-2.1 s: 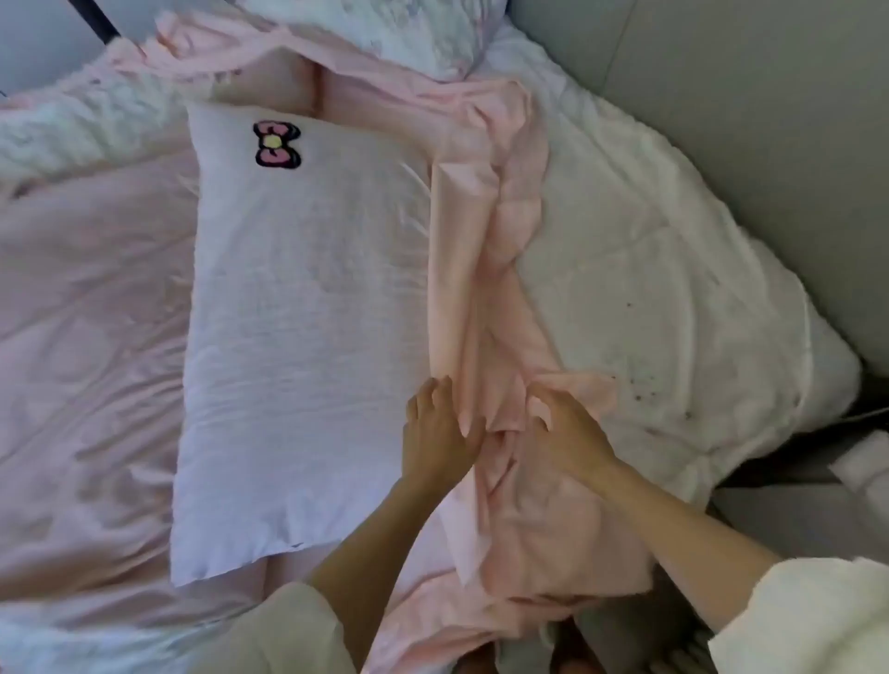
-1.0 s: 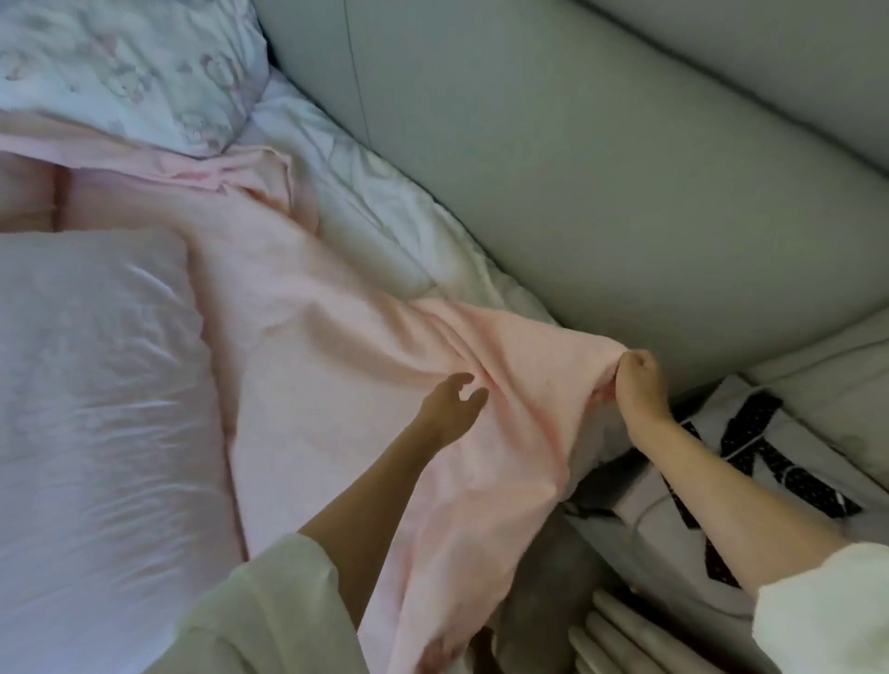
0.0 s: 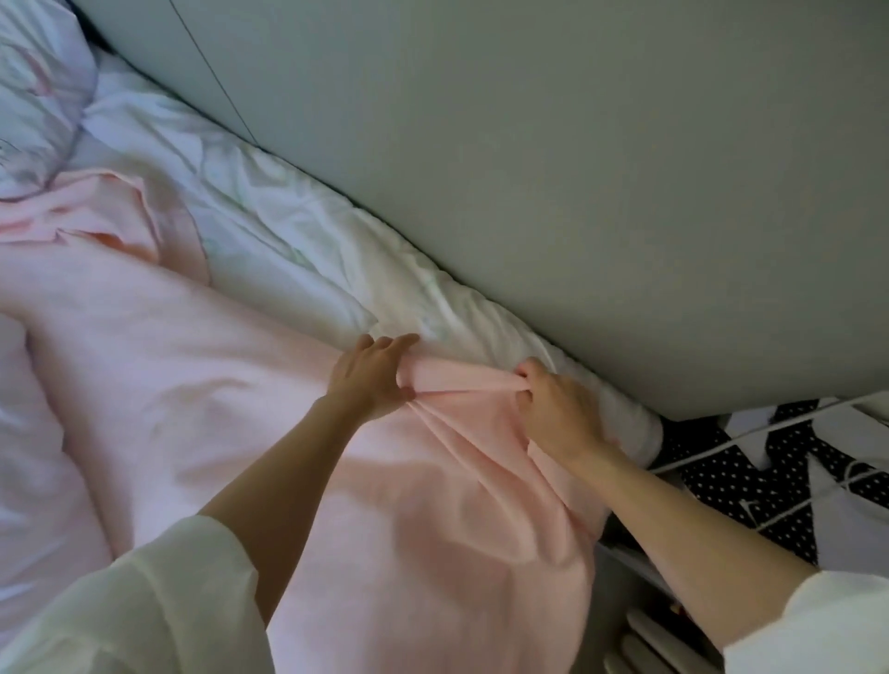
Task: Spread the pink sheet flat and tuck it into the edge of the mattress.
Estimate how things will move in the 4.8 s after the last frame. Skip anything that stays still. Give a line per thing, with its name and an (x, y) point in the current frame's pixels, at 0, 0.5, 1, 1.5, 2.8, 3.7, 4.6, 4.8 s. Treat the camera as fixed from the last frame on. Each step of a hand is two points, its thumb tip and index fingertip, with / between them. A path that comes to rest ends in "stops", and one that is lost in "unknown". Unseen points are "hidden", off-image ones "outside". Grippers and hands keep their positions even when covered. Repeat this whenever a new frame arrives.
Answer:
pink bed sheet: (278, 417) (307, 389) (302, 380) (332, 371) (360, 390) (360, 383) (357, 376) (362, 369)
left hand: (412, 385)/(414, 327) (459, 323)/(478, 305) (507, 298)/(512, 292) (524, 325)/(529, 288) (530, 358)/(520, 336) (506, 346)/(504, 341) (518, 332)/(523, 333) (520, 324)/(523, 327)
right hand: (526, 381)/(521, 371) (545, 396)/(551, 358) (636, 360)/(655, 354) (614, 409)/(568, 391) (554, 386)/(553, 349) (569, 370)/(555, 375) (561, 370)/(564, 366) (586, 368)/(586, 381)

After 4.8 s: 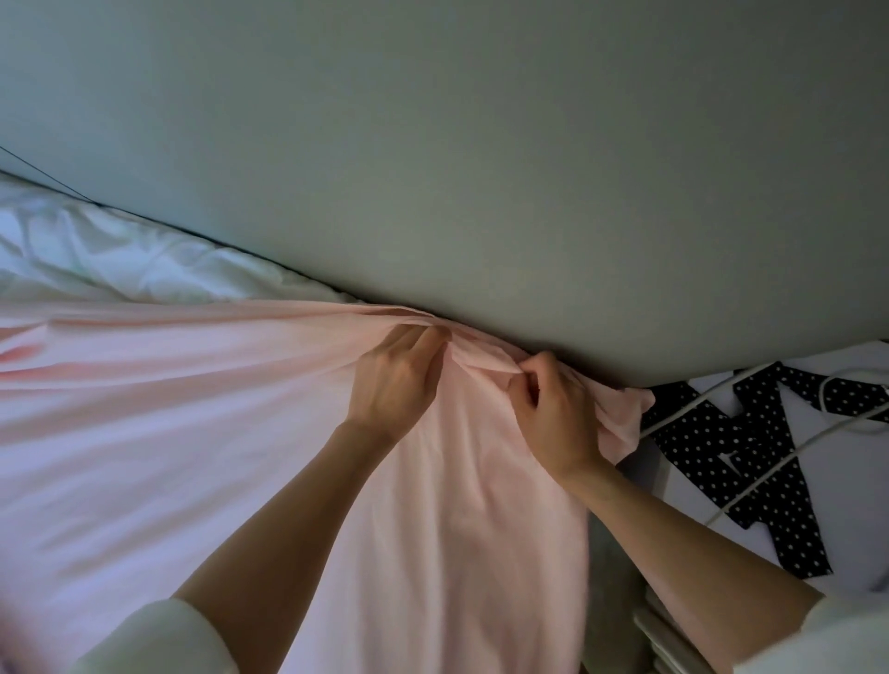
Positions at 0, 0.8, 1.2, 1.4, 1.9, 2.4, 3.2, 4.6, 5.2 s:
pink bed sheet: (257, 452) (291, 441) (276, 447) (279, 444) (294, 430) (292, 434) (329, 478) (394, 498) (396, 490)
left hand: (433, 341)/(440, 341) (477, 374)/(462, 338) (451, 370)/(452, 346) (454, 375)/(452, 356) (474, 346)/(467, 328) (473, 370)/(469, 357) (515, 424)/(509, 398) (590, 465)/(590, 415) (565, 460)/(575, 431)
right hand: (520, 369)/(525, 382) (511, 375)/(510, 390) (511, 397)/(498, 374) (494, 400)/(494, 375) (487, 349)/(485, 341) (510, 386)/(508, 362) (581, 442)/(577, 433) (674, 422)/(672, 429) (663, 443)/(648, 435)

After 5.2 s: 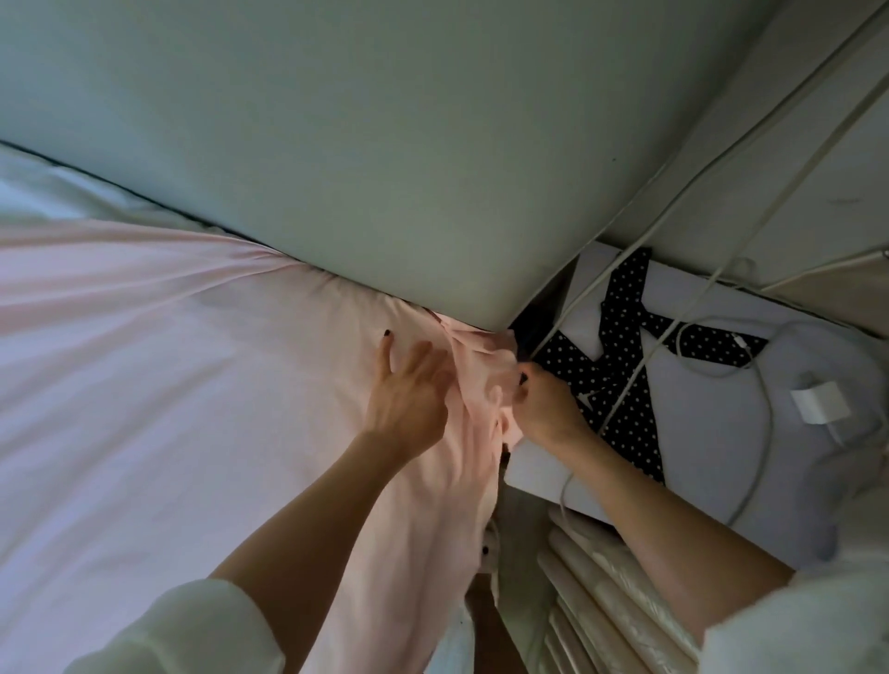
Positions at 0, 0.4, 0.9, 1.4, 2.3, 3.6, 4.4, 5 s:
pink bed sheet: (243, 424) (230, 413) (233, 411) (242, 392) (242, 397) (249, 391) (237, 394) (251, 398)
left hand: (428, 399)/(443, 372) (407, 388)/(404, 339) (411, 388)/(419, 329) (455, 346)/(464, 309) (421, 356)/(419, 326) (419, 359)/(421, 328) (413, 348)/(405, 313) (411, 353)/(403, 321)
right hand: (520, 383)/(513, 377) (485, 356)/(489, 342) (525, 351)/(519, 345) (482, 360)/(471, 331) (487, 331)/(493, 309) (496, 360)/(494, 344) (492, 360)/(490, 344) (477, 378)/(466, 371)

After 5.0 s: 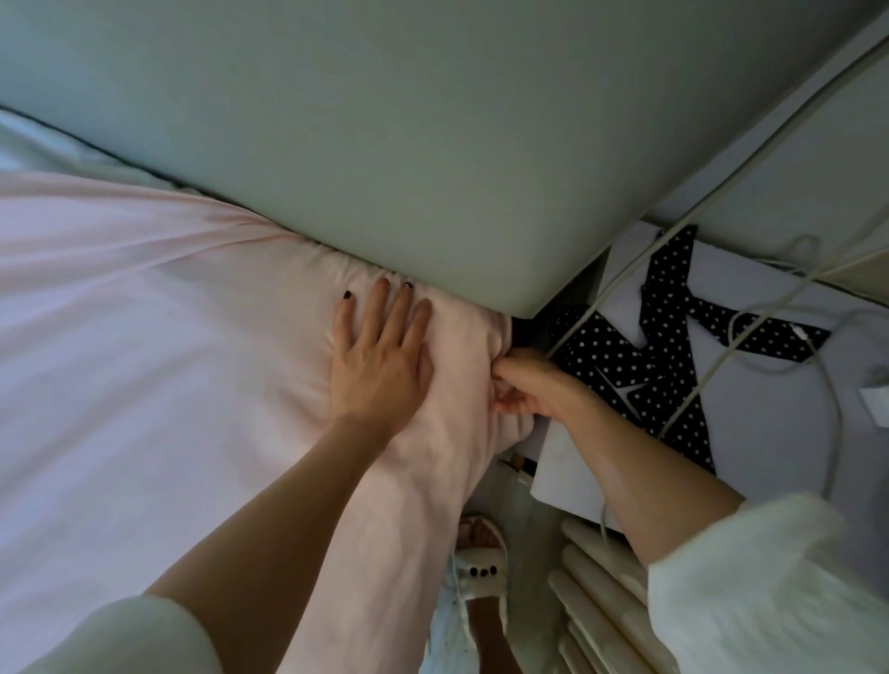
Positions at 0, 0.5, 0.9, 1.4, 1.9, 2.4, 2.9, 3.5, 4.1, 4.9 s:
pink bed sheet: (229, 396) (224, 400) (233, 393) (241, 396) (238, 395) (128, 438) outside outside (8, 325) (57, 334)
left hand: (422, 343)/(412, 307) (422, 341)/(412, 307) (422, 344)/(409, 308) (421, 341)/(410, 307) (422, 344)/(409, 309) (350, 372)/(347, 337) (33, 295)/(25, 244) outside (47, 177)/(75, 162) (100, 193)/(113, 187)
right hand: (495, 374)/(481, 368) (510, 345)/(502, 343) (487, 336)/(493, 319) (531, 327)/(523, 325) (503, 321)/(501, 322) (448, 364)/(448, 330) (194, 272)/(217, 240) (123, 179)/(136, 177) (122, 211)/(139, 171) (148, 227)/(183, 207)

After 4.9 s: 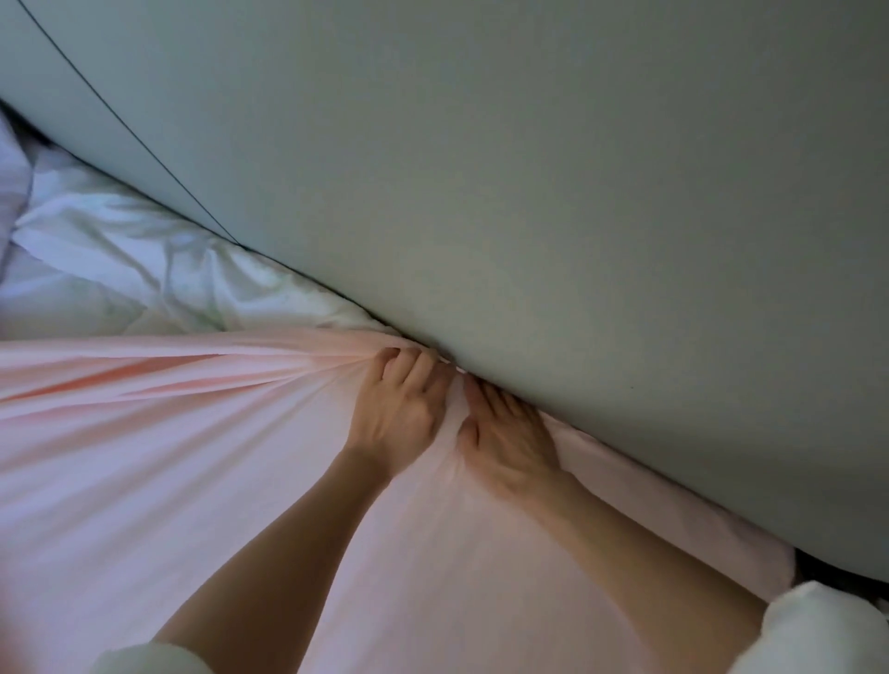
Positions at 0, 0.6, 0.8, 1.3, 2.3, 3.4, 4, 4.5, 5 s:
pink bed sheet: (382, 514) (420, 515) (418, 524) (384, 524) (289, 432) (299, 414) (281, 422) (272, 435) (242, 431)
left hand: (432, 385)/(434, 375) (447, 366)/(432, 381) (437, 378)/(441, 387) (465, 383)/(468, 378) (296, 282)/(301, 280) (336, 288)/(339, 287) (292, 306)/(291, 275) (288, 305)/(292, 277) (219, 309)/(210, 278)
right hand: (471, 422)/(470, 385) (524, 457)/(520, 419) (517, 426)/(516, 389) (516, 442)/(516, 431) (367, 371)/(357, 331) (337, 331)/(338, 295) (341, 328)/(353, 321) (318, 317)/(314, 277) (296, 343)/(298, 317)

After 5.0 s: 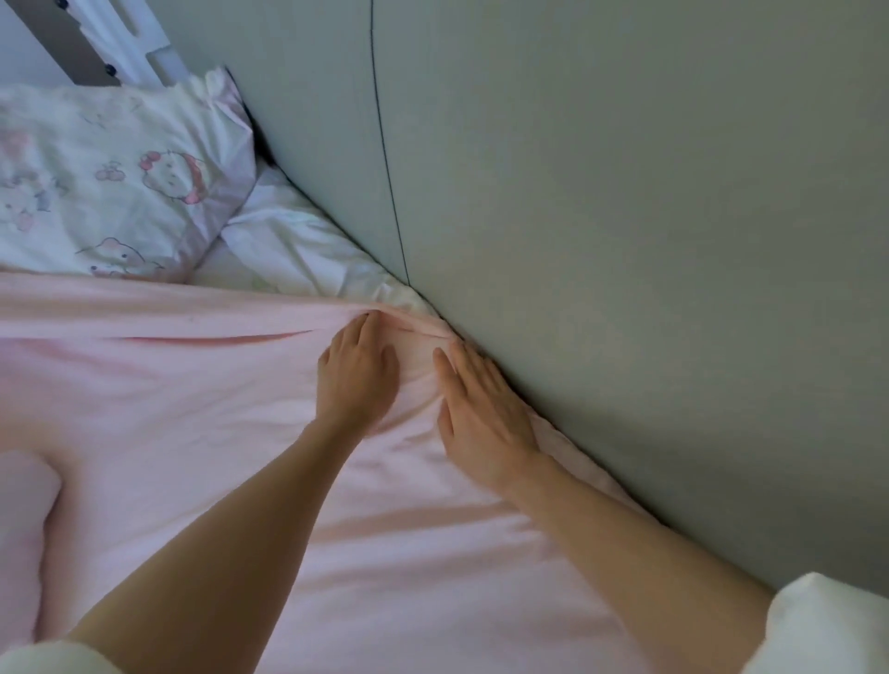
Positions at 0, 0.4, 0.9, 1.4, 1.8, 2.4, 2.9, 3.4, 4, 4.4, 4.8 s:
pink bed sheet: (361, 479) (347, 427) (364, 413) (358, 444) (319, 481) outside outside outside outside hidden hidden
left hand: (379, 345)/(377, 312) (391, 299)/(403, 282) (409, 296)/(412, 293) (399, 307)/(398, 279) (394, 396)/(386, 348) outside outside unknown
right hand: (446, 404)/(447, 374) (419, 349)/(428, 304) (413, 330)/(425, 313) (414, 412)/(427, 370) (409, 402)/(416, 351) outside outside outside unknown

